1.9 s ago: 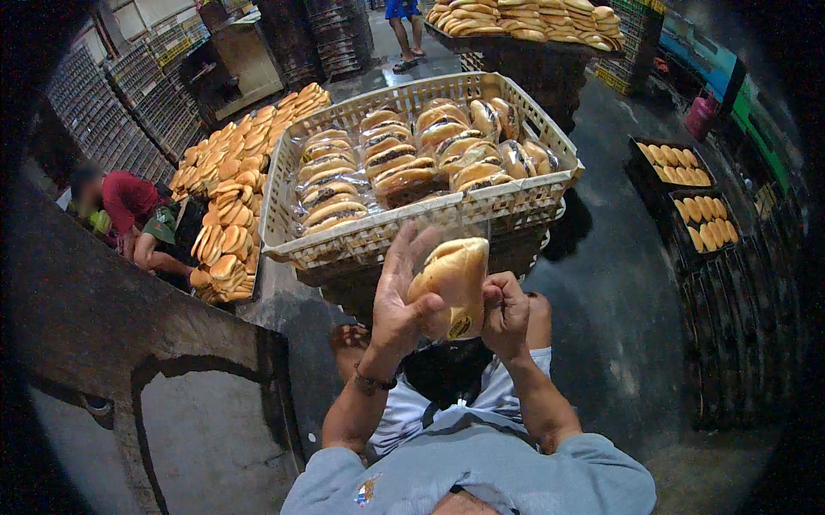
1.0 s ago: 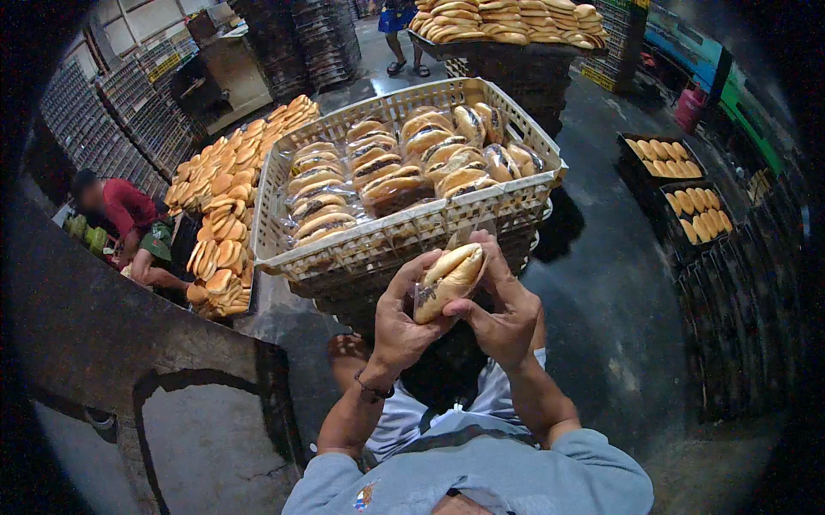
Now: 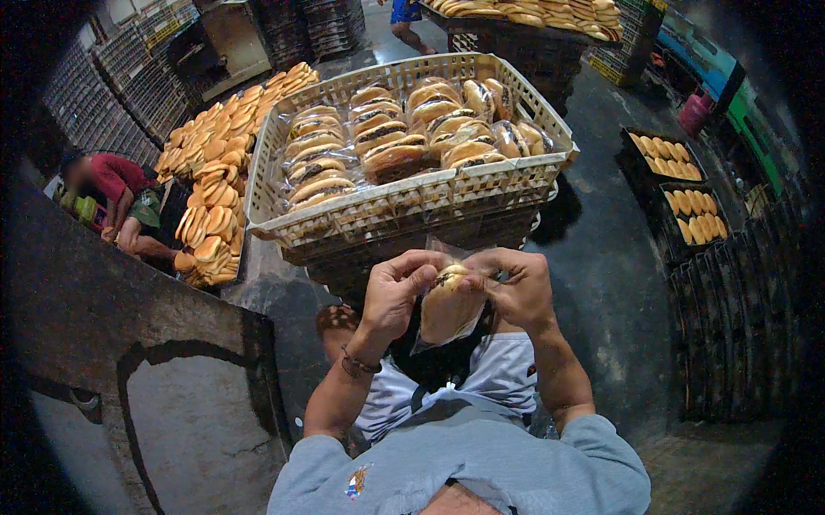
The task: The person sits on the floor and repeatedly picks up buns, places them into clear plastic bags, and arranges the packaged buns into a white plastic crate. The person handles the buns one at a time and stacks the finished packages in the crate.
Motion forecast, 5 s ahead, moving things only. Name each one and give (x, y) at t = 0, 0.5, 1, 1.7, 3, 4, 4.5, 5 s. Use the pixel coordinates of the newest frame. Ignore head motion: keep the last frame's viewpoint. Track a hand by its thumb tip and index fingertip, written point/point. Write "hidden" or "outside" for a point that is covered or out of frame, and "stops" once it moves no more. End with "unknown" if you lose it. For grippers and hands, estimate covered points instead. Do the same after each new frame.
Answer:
filled bun in clear plastic bag: (450, 304) (437, 325) (443, 328) (439, 344) (442, 320) (353, 324) (366, 339) (388, 320)
left hand: (434, 271)/(441, 260) (426, 263)/(439, 273) (422, 272)/(428, 267) (443, 309)/(442, 310) (436, 309)/(435, 284) (362, 333)/(354, 321) (375, 356)/(363, 356) (365, 304)/(380, 293)
right hand: (465, 283)/(465, 267) (461, 304)/(457, 290) (460, 299)/(459, 286) (463, 320)/(449, 314) (456, 302)/(451, 290) (378, 319)/(369, 312) (386, 344)/(389, 334) (415, 304)/(408, 296)

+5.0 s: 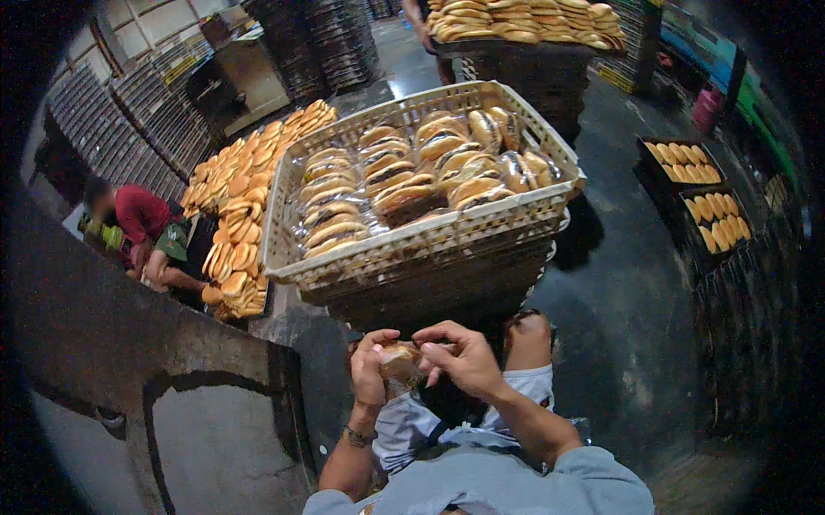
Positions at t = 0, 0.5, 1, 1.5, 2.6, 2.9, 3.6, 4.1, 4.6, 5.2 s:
filled bun in clear plastic bag: (401, 362) (421, 379) (409, 387) (415, 387) (421, 342) (414, 338) (407, 340) (406, 344) (402, 307) (367, 191)
left hand: (378, 346)/(394, 334) (392, 342)/(414, 339) (381, 347)/(401, 346) (389, 345)/(407, 347) (402, 313)/(416, 276) (394, 317)/(409, 276) (390, 322)/(395, 274) (387, 332)/(400, 288) (376, 285)/(402, 279) (359, 320)/(383, 286)
right hand: (426, 347)/(420, 339) (552, 364)/(552, 365) (541, 360)/(539, 366) (535, 388)/(538, 392) (472, 391)/(422, 310) (457, 379)/(423, 295) (460, 369)/(422, 354) (461, 334)/(442, 295) (435, 342)/(413, 296) (426, 217)/(395, 172)

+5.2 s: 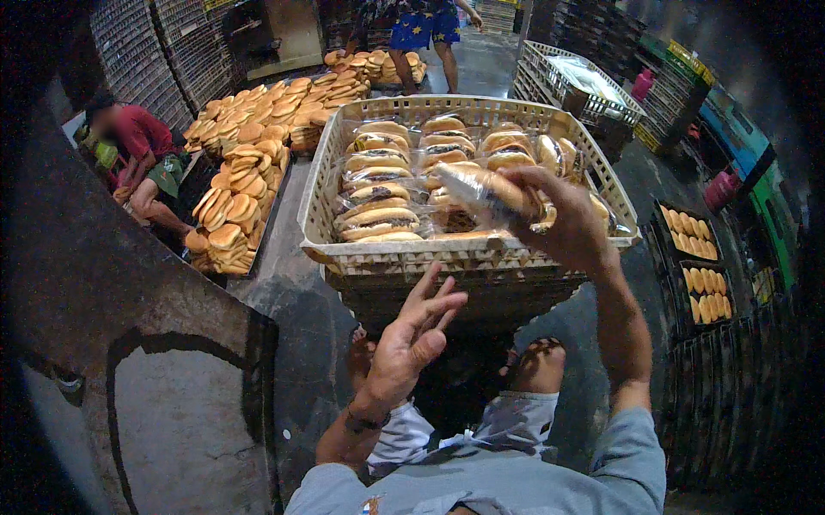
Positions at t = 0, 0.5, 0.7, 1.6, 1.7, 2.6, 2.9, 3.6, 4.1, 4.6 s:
filled bun in clear plastic bag: (487, 192) (459, 197) (463, 195) (482, 195) stops
filled bun in clear plastic bag: (458, 220) (458, 220) (458, 220) (491, 216) (497, 210) (452, 334) (456, 329) (507, 332) (528, 342) (540, 355)
left hand: (440, 332)/(459, 295) (424, 358)/(419, 336) (420, 357)/(415, 335) (439, 337)/(437, 303) (449, 330)/(446, 292) (417, 367)/(425, 318) (427, 364)/(414, 309) (486, 367)/(466, 294) (499, 352)/(489, 285) (519, 350)/(511, 301)
right hand: (515, 234)/(506, 179) (481, 227)/(464, 206) (488, 217)/(474, 195) (505, 168)/(497, 154) (507, 168)/(506, 155) (530, 215)/(518, 196) (552, 212)/(546, 211) (509, 332)/(503, 301) (544, 327)/(535, 331) (559, 334)/(536, 337)

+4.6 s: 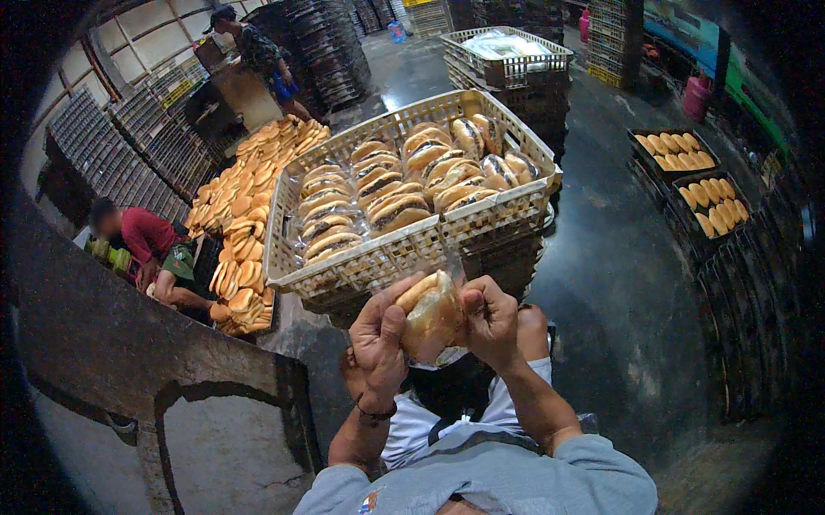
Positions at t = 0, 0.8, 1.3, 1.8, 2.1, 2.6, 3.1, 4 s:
filled bun in clear plastic bag: (432, 317) (437, 301) (439, 326) (438, 348) (433, 359) (455, 361) (452, 372) (425, 348)
left hand: (398, 314)/(404, 278) (458, 338)/(433, 274) (452, 350)/(455, 307) (425, 309)/(435, 313) (434, 326)/(436, 333) (447, 351)/(448, 336) (446, 343)/(443, 330) (409, 325)/(403, 314)
right hand: (465, 294)/(459, 304) (448, 322)/(467, 260) (455, 328)/(458, 295) (459, 335)/(452, 316) (466, 356)/(443, 343) (468, 340)/(468, 326) (461, 335)/(484, 332) (437, 327)/(421, 313)

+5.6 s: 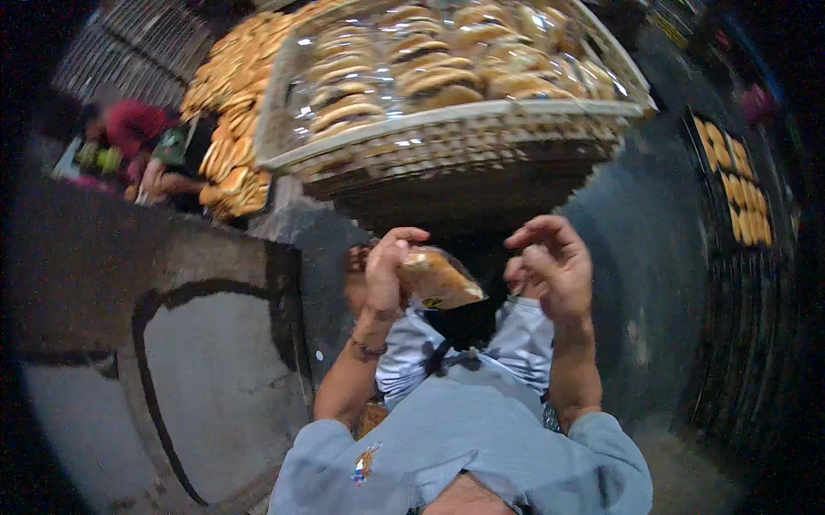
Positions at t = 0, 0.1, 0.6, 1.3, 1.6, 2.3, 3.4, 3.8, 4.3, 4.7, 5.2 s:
filled bun in clear plastic bag: (438, 278) (442, 286) (426, 296) (436, 297) (447, 271) (470, 208) (454, 227) (448, 205) (457, 100) (447, 88) (460, 85)
left hand: (398, 239)/(418, 234) (403, 241)/(427, 242) (395, 242)/(419, 248) (408, 248)/(425, 253) (420, 228)/(435, 227) (450, 184)/(467, 149) (414, 214)/(441, 174) (381, 174)/(425, 166) (415, 269)/(491, 237) (388, 280)/(449, 251) (286, 212)/(305, 198)
right hand: (518, 245)/(518, 230) (590, 248)/(589, 240) (546, 287)/(548, 293) (538, 314)/(543, 319) (549, 302)/(550, 302) (575, 395)/(497, 254) (500, 260)/(478, 215) (481, 259)/(440, 239) (500, 142)/(487, 73) (475, 104)/(451, 93) (636, 121)/(640, 112)

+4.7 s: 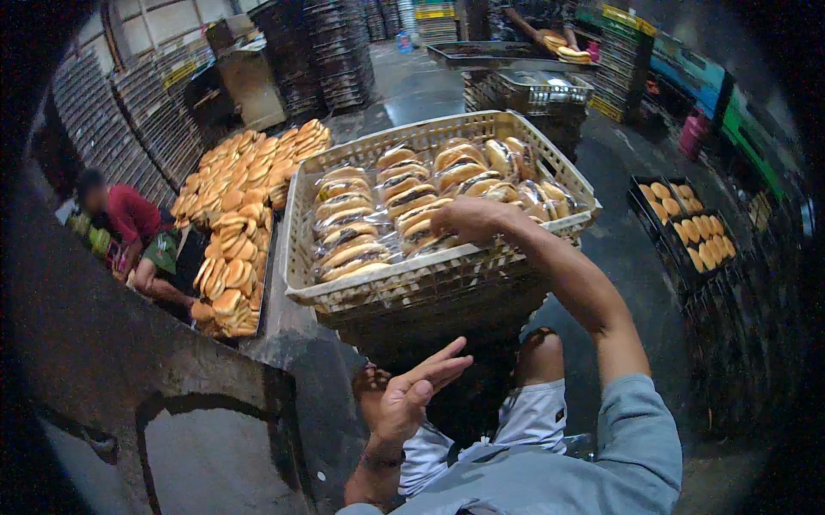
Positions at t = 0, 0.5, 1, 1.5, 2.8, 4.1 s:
white plastic crate of bagged buns: (434, 210) (434, 210) (427, 216) (453, 216) (421, 238) (425, 242)
left hand: (424, 385)/(463, 360) (299, 341)/(314, 330) (299, 325)/(309, 323) (310, 369)/(319, 366) (316, 394)/(322, 394) (283, 344)/(287, 346)
right hand: (459, 241)/(438, 233) (585, 222)/(587, 213) (550, 265)/(538, 267) (574, 273)/(568, 266) (549, 277)/(540, 279) (507, 371)/(512, 365)

